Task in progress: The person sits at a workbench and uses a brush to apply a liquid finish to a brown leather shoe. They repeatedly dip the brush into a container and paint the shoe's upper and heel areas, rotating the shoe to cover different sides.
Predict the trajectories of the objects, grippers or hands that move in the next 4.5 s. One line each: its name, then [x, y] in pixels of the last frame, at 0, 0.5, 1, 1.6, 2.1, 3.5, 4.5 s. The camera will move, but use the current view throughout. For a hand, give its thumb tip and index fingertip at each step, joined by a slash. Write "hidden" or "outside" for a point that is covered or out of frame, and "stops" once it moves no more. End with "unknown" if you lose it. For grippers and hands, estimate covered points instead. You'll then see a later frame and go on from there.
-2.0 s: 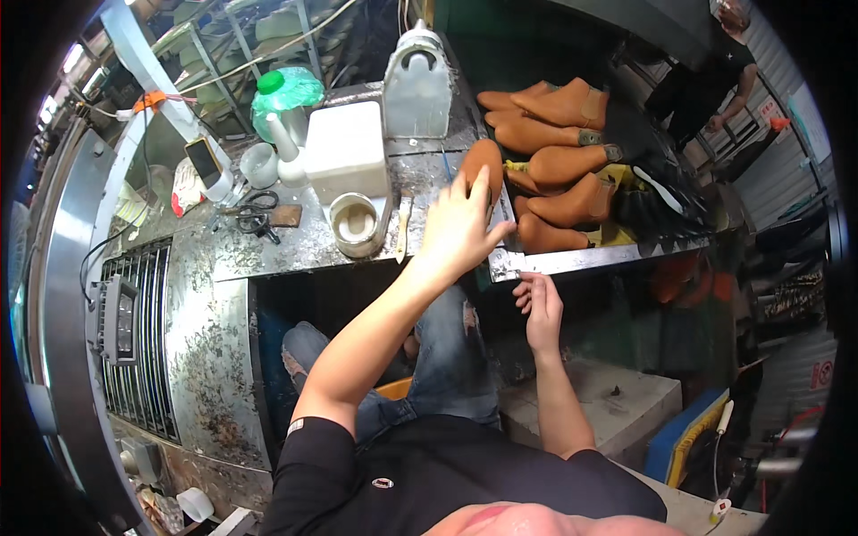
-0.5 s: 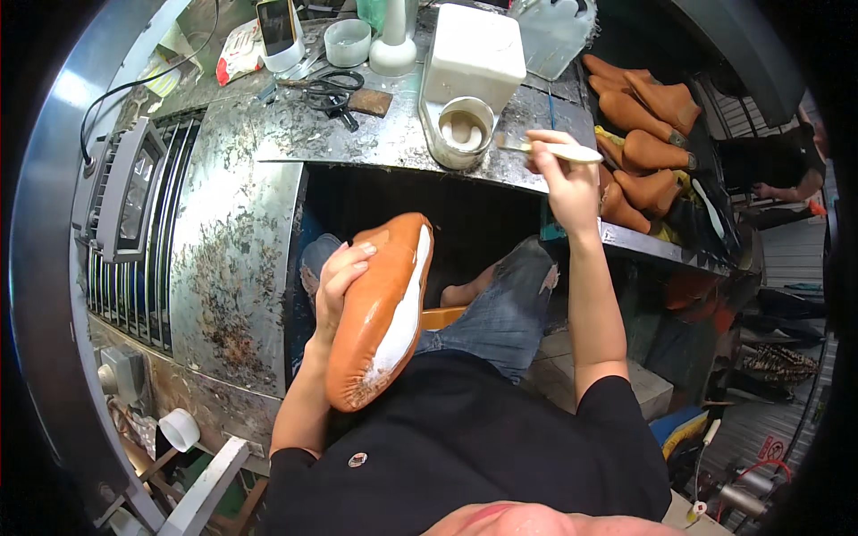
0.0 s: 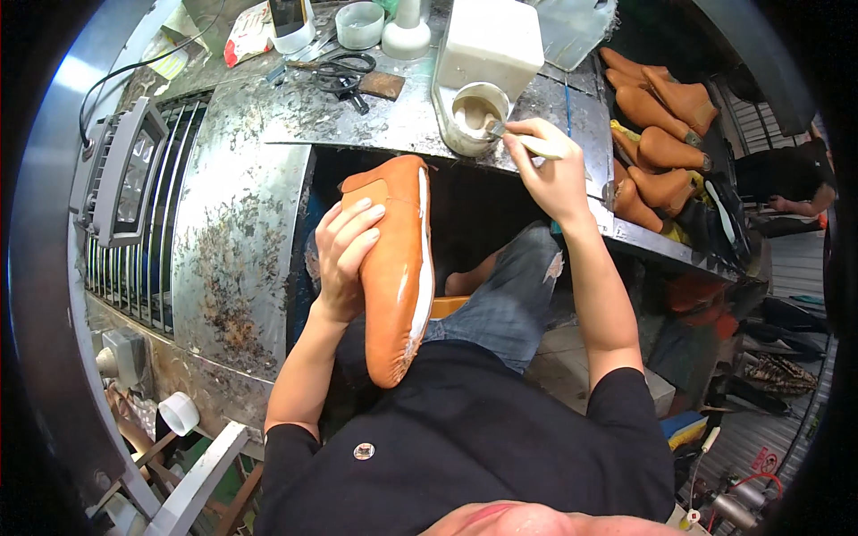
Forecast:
brush with cream handle: [526, 141] [529, 180] [482, 203] [487, 212] [512, 217] [514, 257] [526, 290]
brown leather ankle boot: [395, 265] [397, 258] [399, 271] [373, 275] [398, 256] [393, 236] [422, 251]
left hand: [392, 250]/[376, 236] [393, 242]/[380, 231] [393, 257]/[382, 247] [367, 257]/[353, 249] [385, 236]/[381, 221] [378, 229]/[380, 199] [431, 273]/[422, 220]
right hand: [511, 139]/[513, 132] [547, 162]/[520, 170] [443, 211]/[457, 188] [461, 216]/[464, 192] [523, 200]/[492, 209] [507, 239]/[481, 249] [521, 285]/[494, 264]

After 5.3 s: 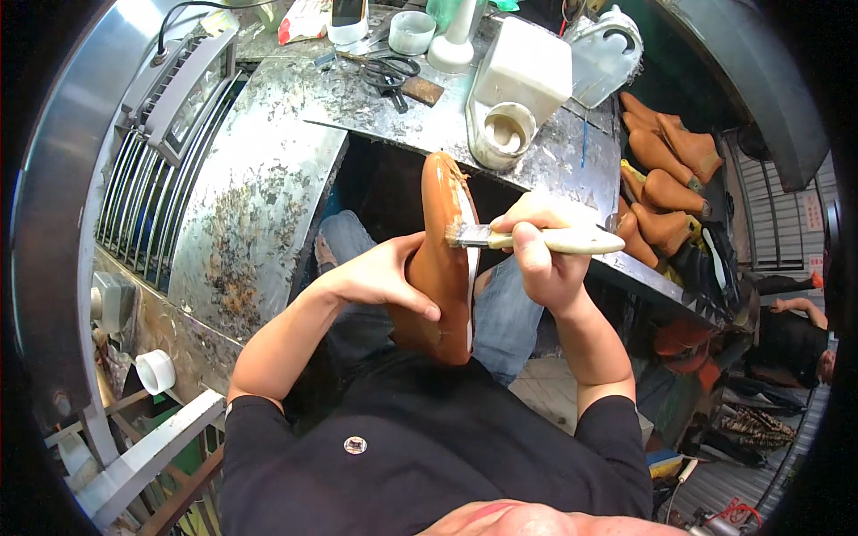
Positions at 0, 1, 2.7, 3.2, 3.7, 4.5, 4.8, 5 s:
brush with cream handle: [534, 240] [561, 160] [511, 259] [527, 290] [498, 297] [539, 156] [569, 175] [560, 186]
brown leather ankle boot: [442, 261] [426, 248] [425, 241] [428, 247] [413, 261] [394, 263] [410, 250] [416, 251]
left hand: [440, 319]/[456, 250] [435, 247]/[423, 202] [412, 185]/[440, 204] [402, 170]/[451, 187] [411, 183]/[477, 198] [409, 260]/[382, 209] [400, 255]/[397, 244] [409, 259]/[403, 248]
right hand: [513, 223]/[499, 230] [557, 154]/[550, 151] [486, 254]/[481, 258] [485, 287]/[492, 295] [463, 298]/[439, 298] [532, 154]/[527, 145] [562, 162]/[551, 160] [567, 171]/[543, 172]

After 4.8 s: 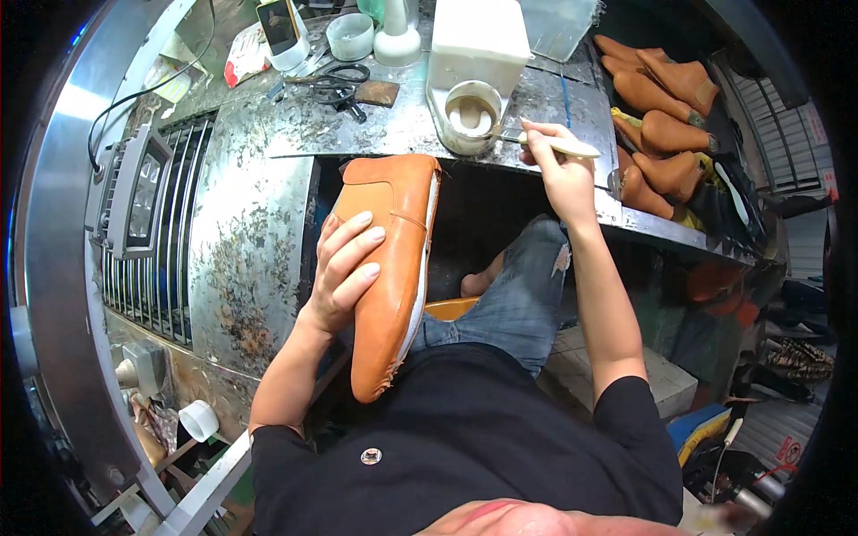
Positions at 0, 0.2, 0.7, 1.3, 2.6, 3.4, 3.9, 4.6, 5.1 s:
brush with cream handle: [550, 143] [538, 161] [505, 184] [498, 218] [544, 209] [461, 189] [500, 234] [658, 118] [765, 196]
brown leather ankle boot: [391, 268] [406, 267] [398, 274] [387, 280] [361, 253] [320, 284] [171, 252] [171, 168] [167, 210]
brown leather ankle boot: [673, 134] [673, 134] [673, 134] [673, 134] [673, 134] [673, 134] [673, 134] [689, 139] [700, 152]
left hand: [386, 273]/[373, 269] [396, 274]/[380, 272] [412, 283]/[381, 270] [392, 265]/[385, 259] [391, 266]/[367, 190] [347, 249]/[333, 208] [182, 230]/[158, 225] [183, 181]/[161, 178] [450, 249]/[463, 220]
right hand: [538, 132]/[526, 131] [541, 143]/[517, 149] [490, 167]/[471, 179] [485, 201]/[467, 211] [558, 193]/[517, 197] [449, 174]/[429, 187] [497, 227]/[483, 228] [647, 130]/[658, 108] [752, 181]/[764, 168]

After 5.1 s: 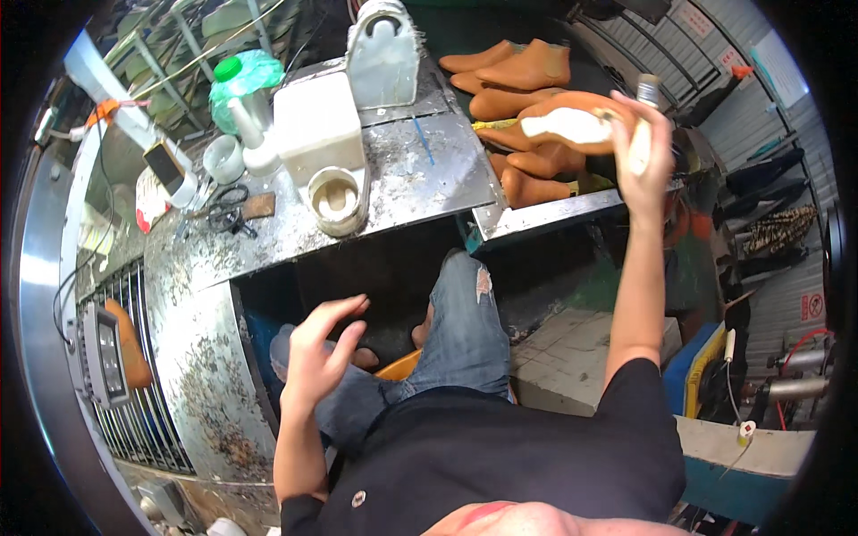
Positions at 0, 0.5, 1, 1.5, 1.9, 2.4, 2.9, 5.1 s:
brush with cream handle: [642, 127] [391, 195] [376, 199] [402, 217] [370, 267] [378, 288] [392, 320] [383, 193]
brown leather ankle boot: [560, 125] [390, 339] [291, 380] [313, 361] [311, 356] [303, 341] [295, 330] [338, 338]
left hand: [354, 326]/[355, 297] [371, 382]/[392, 326] [345, 383]/[288, 340] [321, 348]/[297, 346] [318, 341]/[296, 340] [302, 326]/[286, 319] [295, 321]/[272, 300] [343, 337]/[323, 295]
right hand: [621, 121]/[629, 101] [375, 200]/[362, 192] [361, 203]/[357, 194] [407, 201]/[385, 214] [355, 258]/[350, 275] [359, 278]/[355, 297] [371, 314]/[365, 327] [367, 197]/[364, 194]

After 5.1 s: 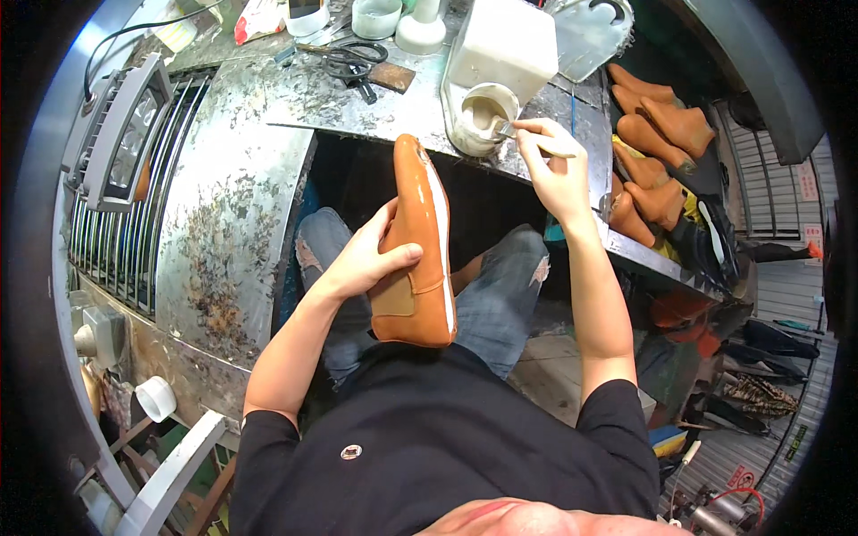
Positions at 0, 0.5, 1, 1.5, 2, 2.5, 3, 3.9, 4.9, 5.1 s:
brush with cream handle: [536, 142] [540, 155] [506, 168] [492, 245] [507, 292] [496, 323] [524, 154] [551, 164] [499, 227] [496, 236]
brown leather ankle boot: [417, 251] [415, 256] [408, 266] [402, 256] [403, 255] [394, 267] [389, 259] [400, 262] [394, 260] [390, 253]
left hand: [423, 252]/[409, 199] [425, 267]/[410, 195] [421, 255]/[414, 194] [387, 203]/[417, 199] [374, 175]/[420, 185] [374, 176]/[447, 187] [340, 192]/[414, 204] [380, 258]/[373, 260] [383, 252]/[377, 247] [380, 243]/[379, 235]
right hand: [521, 136]/[515, 131] [545, 137]/[515, 149] [486, 153]/[470, 169] [465, 241]/[459, 245] [469, 285]/[465, 292] [444, 329]/[437, 322] [503, 141]/[492, 156] [555, 150]/[530, 151] [493, 207]/[466, 216] [490, 217]/[463, 226]

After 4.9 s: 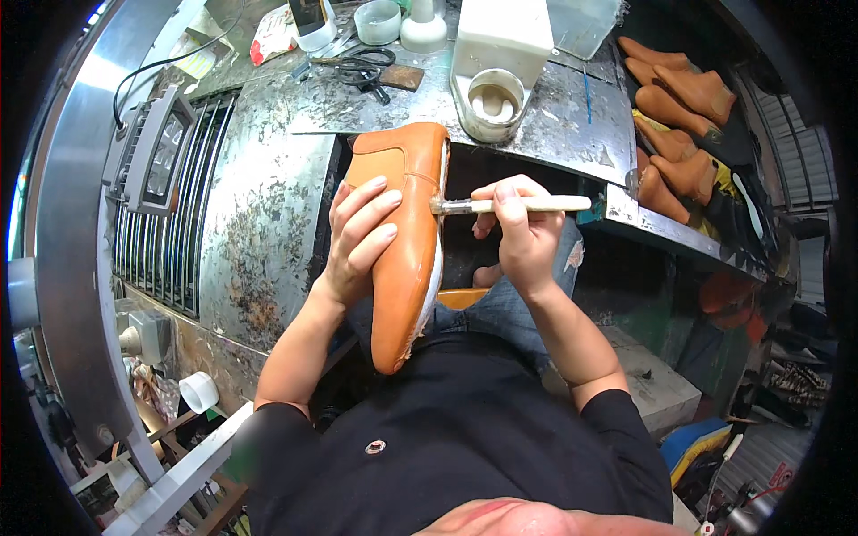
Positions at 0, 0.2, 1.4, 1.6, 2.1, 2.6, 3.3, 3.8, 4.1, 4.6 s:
brush with cream handle: [509, 205] [507, 214] [528, 230] [538, 234] [642, 226] [677, 81] [596, 154] [538, 121] [566, 124] [522, 177]
brown leather ankle boot: [404, 241] [398, 235] [260, 162] [197, 192] [188, 176] stops
brown leather ankle boot: [700, 91] [700, 91] [700, 91] [700, 91] [700, 91] [709, 94] [522, 254] [370, 255] [406, 253] [420, 237]
left hand: [404, 240]/[391, 233] [400, 231]/[392, 222] [272, 211]/[242, 145] [209, 192]/[176, 162] [188, 159]/[169, 151] [292, 173]/[286, 153] [489, 313]/[524, 257] [400, 276]/[402, 225] [411, 239]/[402, 204] [414, 228]/[420, 203]
right hand: [500, 186]/[477, 198] [497, 196]/[474, 208] [542, 225]/[516, 213] [541, 227]/[524, 218] [629, 217]/[636, 203] [679, 86]/[675, 75] [564, 154]/[550, 135] [526, 121]/[522, 112] [563, 114]/[550, 113] [518, 161]/[492, 179]

